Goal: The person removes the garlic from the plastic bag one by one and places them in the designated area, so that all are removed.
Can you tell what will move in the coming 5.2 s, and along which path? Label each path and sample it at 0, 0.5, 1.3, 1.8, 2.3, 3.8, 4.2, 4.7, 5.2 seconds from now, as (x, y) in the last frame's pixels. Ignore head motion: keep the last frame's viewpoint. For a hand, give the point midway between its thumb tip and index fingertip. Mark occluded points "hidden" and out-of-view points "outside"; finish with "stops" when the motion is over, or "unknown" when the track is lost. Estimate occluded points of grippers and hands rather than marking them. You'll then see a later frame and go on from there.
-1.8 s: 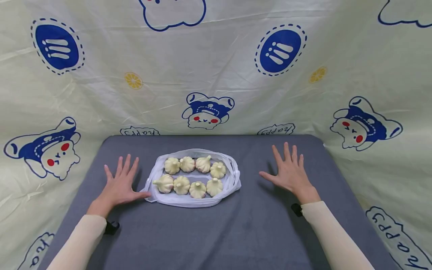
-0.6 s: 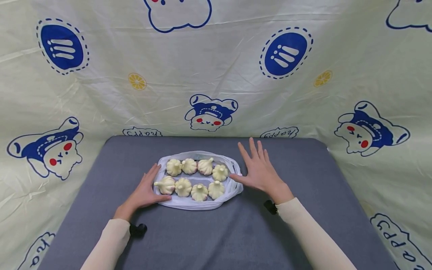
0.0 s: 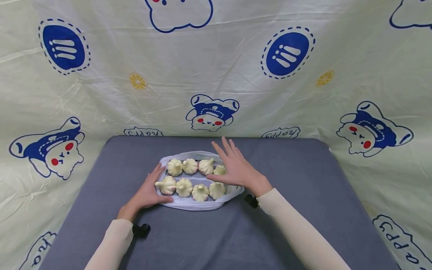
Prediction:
white garlic bulb: (175, 167) (175, 167) (175, 167) (175, 167) (174, 167) (173, 166) (174, 161) (184, 157) (212, 156)
right hand: (218, 158) (200, 156) (185, 157) (182, 164) (184, 164) (182, 163) (185, 159) (196, 155) (223, 155)

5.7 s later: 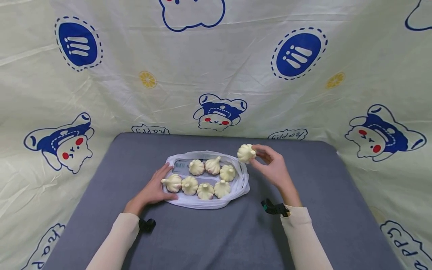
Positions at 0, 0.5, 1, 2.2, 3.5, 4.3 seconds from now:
white garlic bulb: (246, 154) (255, 164) (259, 168) (260, 171) stops
right hand: (257, 153) (266, 163) (269, 167) (271, 169) (272, 163) (242, 154)

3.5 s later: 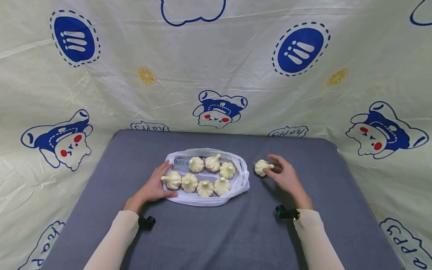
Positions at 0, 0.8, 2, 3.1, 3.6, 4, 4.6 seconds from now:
right hand: (272, 161) (242, 151) (187, 171) (178, 176) (180, 179) (181, 178) (180, 174)

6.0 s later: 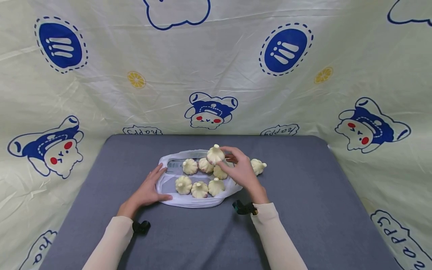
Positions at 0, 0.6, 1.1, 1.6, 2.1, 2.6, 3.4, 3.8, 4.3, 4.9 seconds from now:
white garlic bulb with long stem: (215, 155) (240, 156) (257, 158) (270, 159) (276, 163) (274, 166) (270, 166) stops
right hand: (226, 155) (250, 156) (268, 159) (281, 160) (286, 163) (284, 166) (281, 165) (280, 165) (283, 164) (272, 157)

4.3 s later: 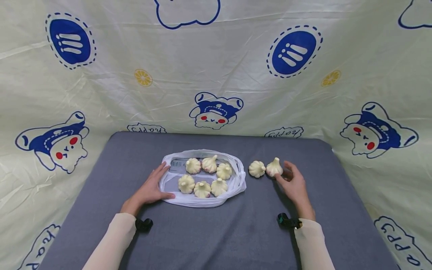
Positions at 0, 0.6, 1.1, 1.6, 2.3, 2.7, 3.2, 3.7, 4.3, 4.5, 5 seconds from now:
white garlic bulb: (186, 184) (186, 184) (186, 184) (186, 184) (186, 184) (186, 184) (186, 184) (186, 185) (185, 184) (185, 183) (187, 175)
right hand: (287, 166) (277, 159) (247, 164) (222, 169) (197, 177) (193, 177) (192, 179) (193, 181) (193, 180) (193, 179) (195, 172)

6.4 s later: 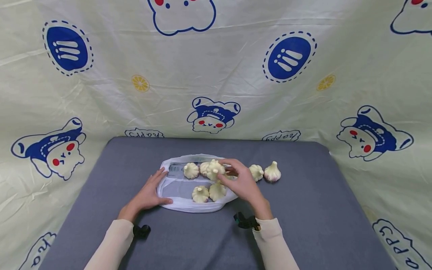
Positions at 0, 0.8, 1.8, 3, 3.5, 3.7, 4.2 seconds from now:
white garlic bulb: (215, 170) (247, 174) (272, 171) (292, 172) (293, 173) (292, 175) (291, 176)
right hand: (225, 168) (257, 172) (283, 169) (302, 169) (303, 170) (302, 171) (299, 171)

